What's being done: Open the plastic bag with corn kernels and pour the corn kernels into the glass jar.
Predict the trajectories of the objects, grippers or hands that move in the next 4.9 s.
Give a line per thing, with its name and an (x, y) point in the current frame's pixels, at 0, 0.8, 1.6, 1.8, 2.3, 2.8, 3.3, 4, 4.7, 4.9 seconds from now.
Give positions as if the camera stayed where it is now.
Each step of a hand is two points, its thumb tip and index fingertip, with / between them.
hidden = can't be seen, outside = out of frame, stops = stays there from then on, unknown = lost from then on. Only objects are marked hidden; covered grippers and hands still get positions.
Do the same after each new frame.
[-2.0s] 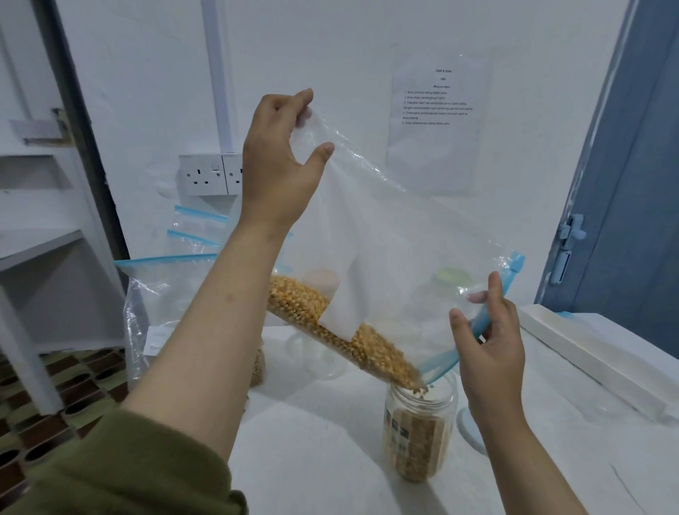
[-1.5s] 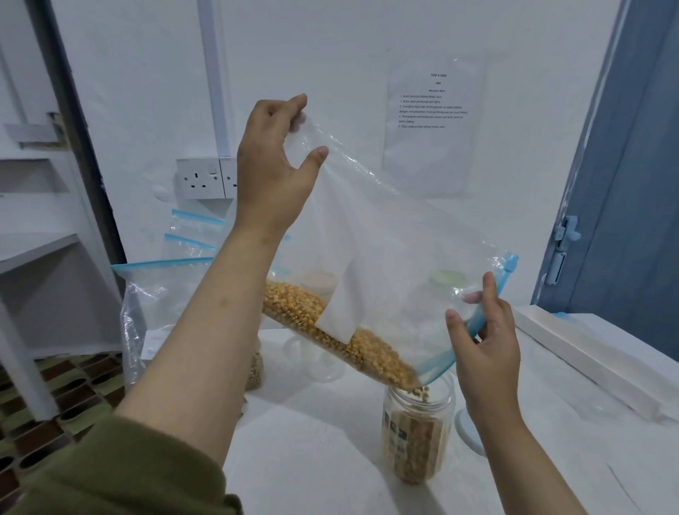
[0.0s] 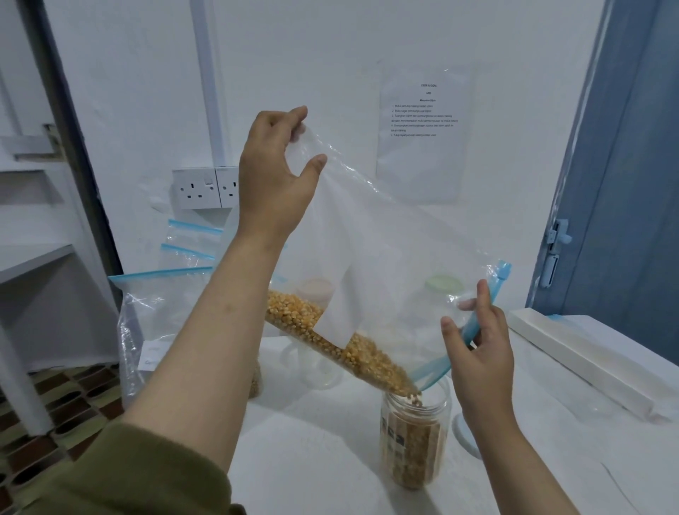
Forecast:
right hand: (448, 318)/(482, 277) (448, 319)/(481, 278) (447, 319)/(481, 278) (448, 320)/(482, 279) (447, 319)/(480, 278) (449, 320)/(481, 278) (450, 319)/(484, 278) (439, 321)/(455, 299) (411, 238)/(402, 201) (415, 235)/(410, 196)

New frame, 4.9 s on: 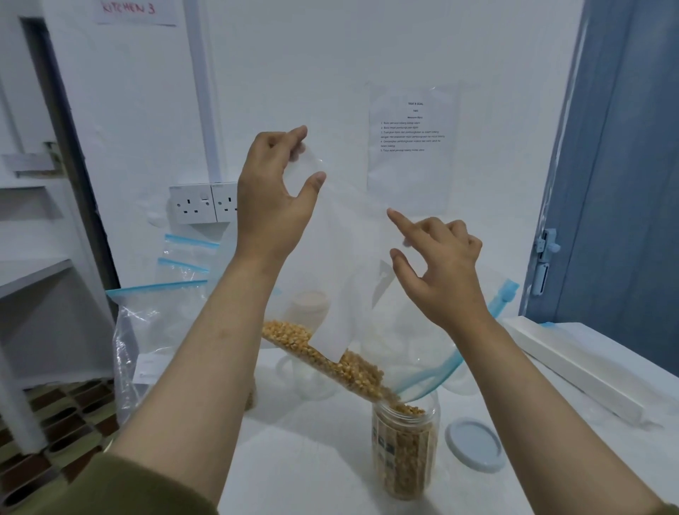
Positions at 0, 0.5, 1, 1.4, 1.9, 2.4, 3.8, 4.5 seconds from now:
left hand: (319, 173)/(300, 129) (324, 169)/(306, 124) (327, 170)/(308, 126) (317, 176)/(293, 138) (299, 273)/(272, 234) (297, 321)/(238, 298) (301, 311)/(237, 286) (302, 309)/(236, 282)
right hand: (398, 247)/(393, 210) (390, 250)/(397, 207) (390, 252)/(393, 216) (392, 257)/(398, 218) (391, 257)/(398, 219) (394, 257)/(402, 219) (399, 257)/(406, 218) (400, 252)/(406, 215)

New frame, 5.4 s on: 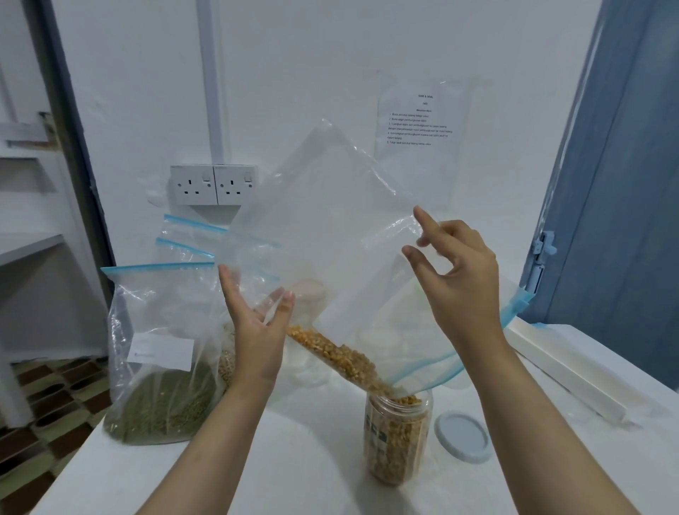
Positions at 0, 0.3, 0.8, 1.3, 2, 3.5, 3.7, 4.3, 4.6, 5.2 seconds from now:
left hand: (291, 292)/(223, 259) (283, 288)/(223, 255) (280, 283)/(221, 253) (269, 273)/(221, 248) (267, 272)/(232, 246) (260, 280)/(242, 253) (259, 278)/(233, 251) (266, 282)/(235, 245) (269, 277)/(234, 239) (265, 269)/(230, 238)

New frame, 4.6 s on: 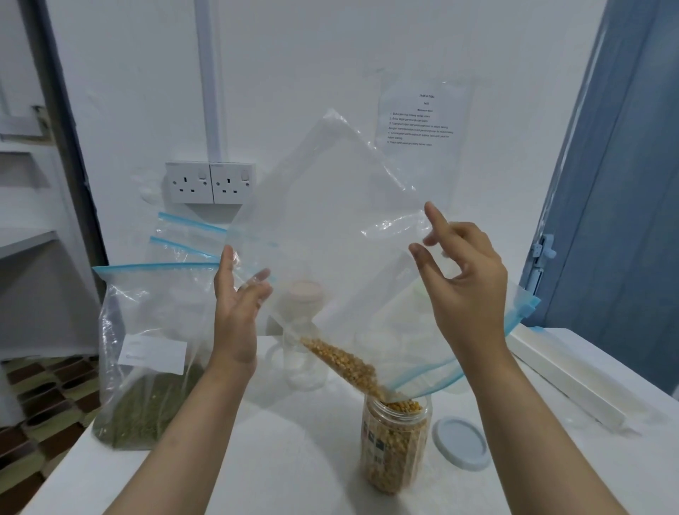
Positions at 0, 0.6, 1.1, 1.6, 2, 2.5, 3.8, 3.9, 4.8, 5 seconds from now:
clear zip bag with blue seal for corn kernels: (362, 267) (365, 268) (375, 267) (385, 265) (388, 265) (401, 272) (419, 264) stops
left hand: (265, 280)/(229, 241) (260, 272)/(225, 239) (268, 258)/(244, 228) (271, 257)/(252, 221) (277, 253)/(253, 219) (310, 272)/(270, 240) (328, 253)/(292, 211) (328, 249)/(299, 207) (326, 244)/(298, 205) (332, 246)/(302, 205)
right hand: (420, 245)/(434, 204) (417, 247)/(431, 206) (434, 252)/(454, 211) (445, 254)/(472, 213) (448, 253)/(476, 213) (463, 270)/(479, 232) (489, 284)/(516, 242) (494, 285)/(519, 243) stops

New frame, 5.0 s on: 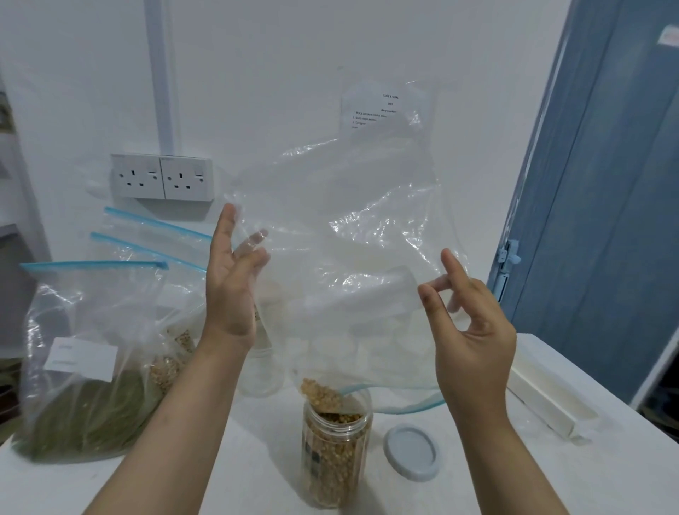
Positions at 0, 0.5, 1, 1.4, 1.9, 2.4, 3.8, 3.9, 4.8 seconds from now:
clear zip bag with blue seal for corn kernels: (354, 271) (365, 297) (393, 286) (400, 286) (400, 287) (398, 294) (396, 368) (400, 362) (407, 360)
left hand: (262, 247)/(232, 202) (297, 315)/(273, 269) (322, 293)/(302, 243) (328, 288)/(309, 237) (335, 282)/(320, 233) (342, 281)/(329, 230) (334, 355)/(324, 302) (328, 360)/(312, 305) (345, 373)/(344, 325)
right hand: (426, 291)/(450, 250) (427, 315)/(454, 268) (452, 317)/(476, 277) (458, 313)/(479, 276) (459, 303)/(481, 268) (461, 306)/(478, 275) (444, 360)/(452, 318) (451, 358)/(455, 318) (457, 351)/(467, 314)

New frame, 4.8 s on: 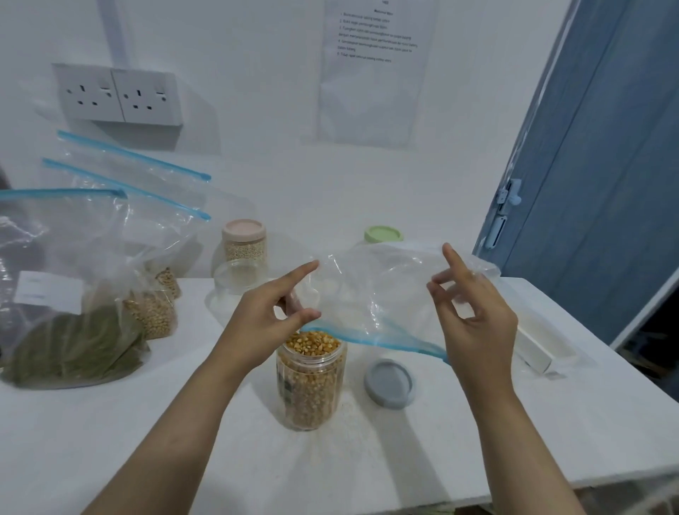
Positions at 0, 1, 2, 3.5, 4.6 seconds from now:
clear zip bag with blue seal for corn kernels: (382, 295) (466, 297) (447, 369) (481, 340) (491, 335)
long white box: (536, 340) (536, 340) (532, 319) (535, 295) (508, 315)
left hand: (318, 308)/(317, 258) (416, 256)/(419, 255) (433, 327)/(422, 288) (489, 345)/(470, 320) (484, 327)/(458, 308)
right hand: (435, 286)/(449, 247) (551, 271)/(552, 270) (525, 347)/(541, 301) (550, 320)/(569, 292) (515, 327)/(510, 301)

